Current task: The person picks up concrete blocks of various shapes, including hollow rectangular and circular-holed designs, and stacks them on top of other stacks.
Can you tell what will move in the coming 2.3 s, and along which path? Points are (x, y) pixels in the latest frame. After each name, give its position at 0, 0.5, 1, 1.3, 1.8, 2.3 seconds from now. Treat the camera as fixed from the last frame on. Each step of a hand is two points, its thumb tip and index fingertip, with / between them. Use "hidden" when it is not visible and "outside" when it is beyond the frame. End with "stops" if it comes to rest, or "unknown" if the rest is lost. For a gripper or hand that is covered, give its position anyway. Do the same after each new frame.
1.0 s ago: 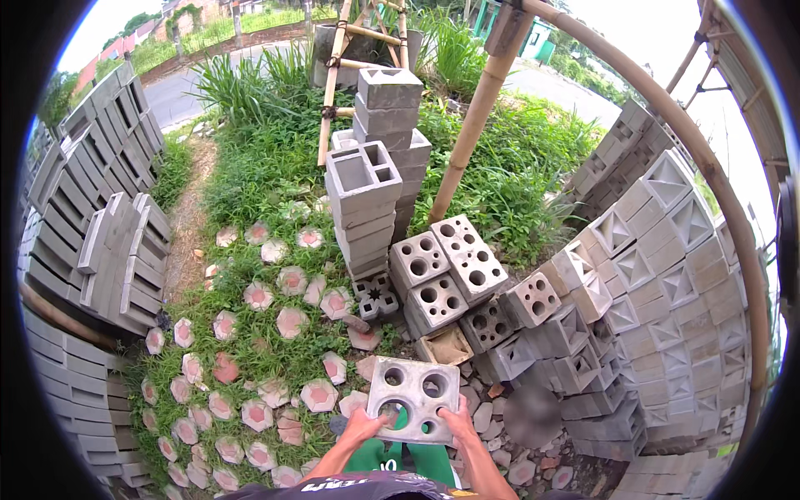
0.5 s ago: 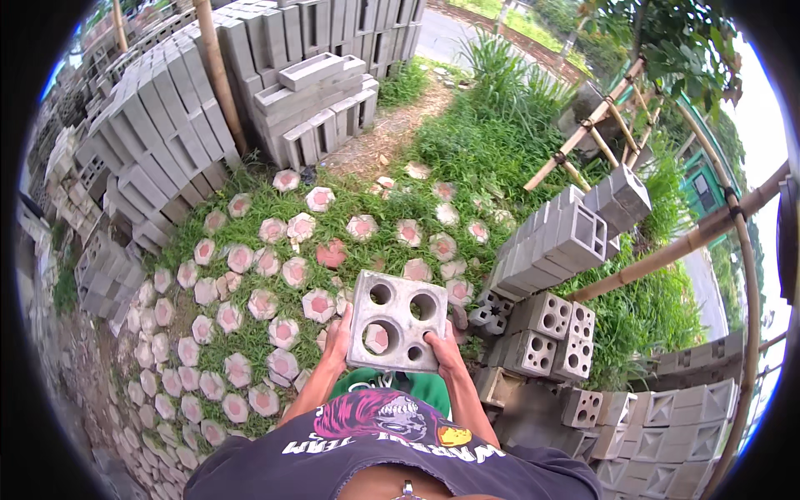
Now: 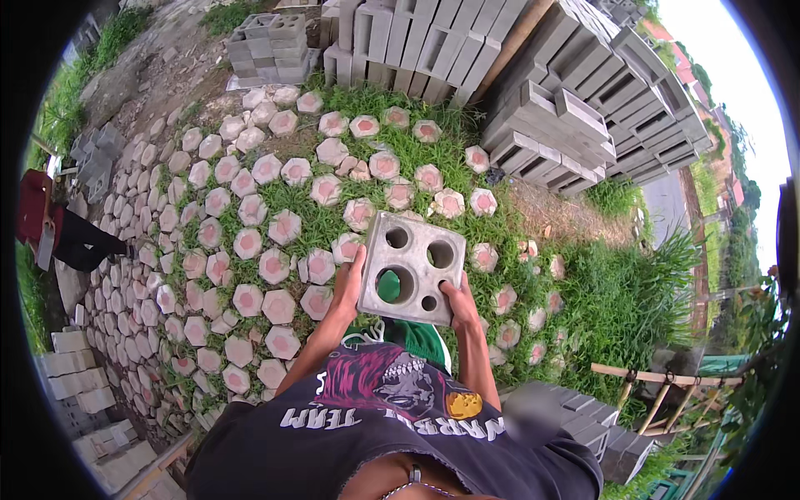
square concrete block with four round holes: (414, 269) (389, 178) (344, 99) (312, 72) (291, 42) (264, 30)
left hand: (361, 248)/(373, 267) (342, 178)/(357, 190) (302, 100)/(316, 117) (273, 76)/(286, 91) (257, 51)/(269, 65) (237, 37)/(248, 50)
right hand: (442, 284)/(449, 266) (417, 178)/(419, 166) (368, 97)/(373, 94) (336, 70)/(339, 67) (309, 34)/(312, 36) (282, 22)/(281, 25)

